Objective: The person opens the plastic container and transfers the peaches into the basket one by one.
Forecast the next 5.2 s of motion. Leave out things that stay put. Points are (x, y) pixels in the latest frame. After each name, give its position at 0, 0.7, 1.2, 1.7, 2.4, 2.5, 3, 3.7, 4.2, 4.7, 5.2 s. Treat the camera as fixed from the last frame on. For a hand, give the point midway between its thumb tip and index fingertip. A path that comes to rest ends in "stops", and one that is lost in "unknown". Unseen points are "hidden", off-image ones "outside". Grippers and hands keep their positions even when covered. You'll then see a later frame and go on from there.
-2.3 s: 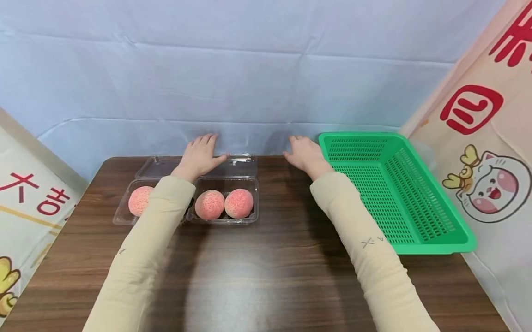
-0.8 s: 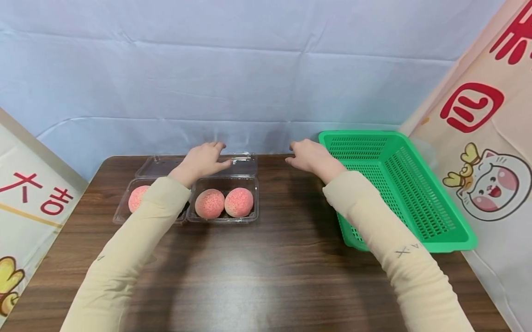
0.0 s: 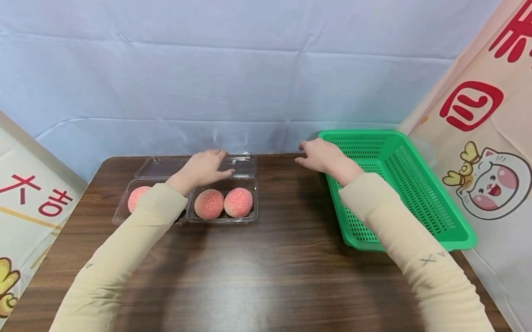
left hand: (236, 163) (239, 169) (240, 175) (241, 179) (243, 183) (243, 184) (242, 187) (244, 191) (247, 193) stops
right hand: (304, 156) (311, 161) (317, 161) (328, 163) (341, 166) (342, 167) (351, 172) (363, 178) (373, 181) (381, 182) (390, 184)

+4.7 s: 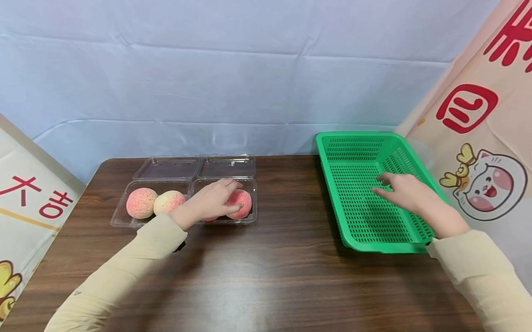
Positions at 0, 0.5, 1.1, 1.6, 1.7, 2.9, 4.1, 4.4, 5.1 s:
right hand: (378, 183) (388, 186) (403, 186) (414, 187) (415, 188) (437, 191) (444, 196) stops

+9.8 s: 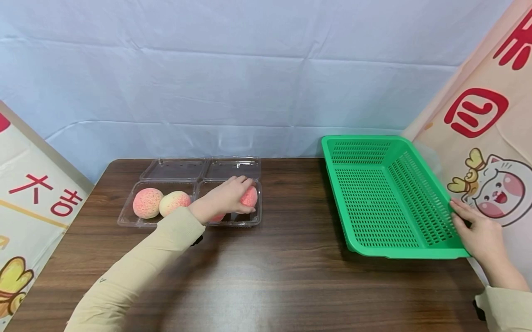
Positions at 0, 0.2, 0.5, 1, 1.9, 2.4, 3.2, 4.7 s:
pink peach: (244, 196) (244, 195) (246, 195) (250, 193) (257, 192) (261, 192) (269, 192) (284, 191)
left hand: (260, 197) (261, 196) (263, 195) (266, 194) (274, 193) (278, 194) (285, 194) (300, 193)

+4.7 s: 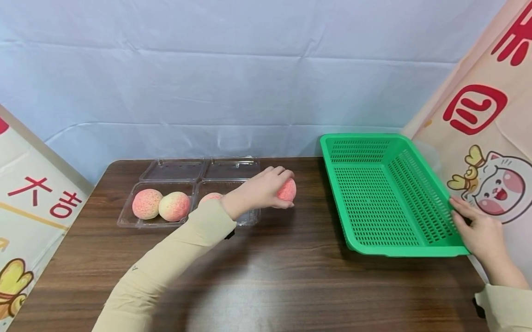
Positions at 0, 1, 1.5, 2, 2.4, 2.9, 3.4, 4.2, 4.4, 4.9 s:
pink peach: (283, 190) (296, 189) (302, 188) (308, 186) (313, 185) (320, 184) (326, 182) (337, 180) (340, 180) (348, 181)
left hand: (299, 192) (312, 190) (318, 190) (324, 189) (329, 188) (336, 185) (342, 184) (352, 182) (355, 182) (363, 184)

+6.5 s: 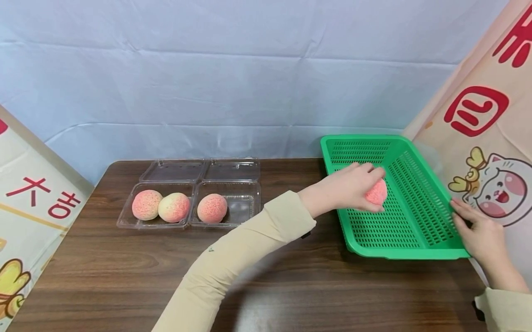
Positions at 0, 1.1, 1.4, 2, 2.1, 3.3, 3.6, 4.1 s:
pink peach: (373, 193) (381, 213) (382, 216) (381, 222) (380, 223) (372, 232) stops
left hand: (389, 195) (399, 217) (399, 219) (397, 227) (394, 231) (383, 235) (384, 233) (386, 222)

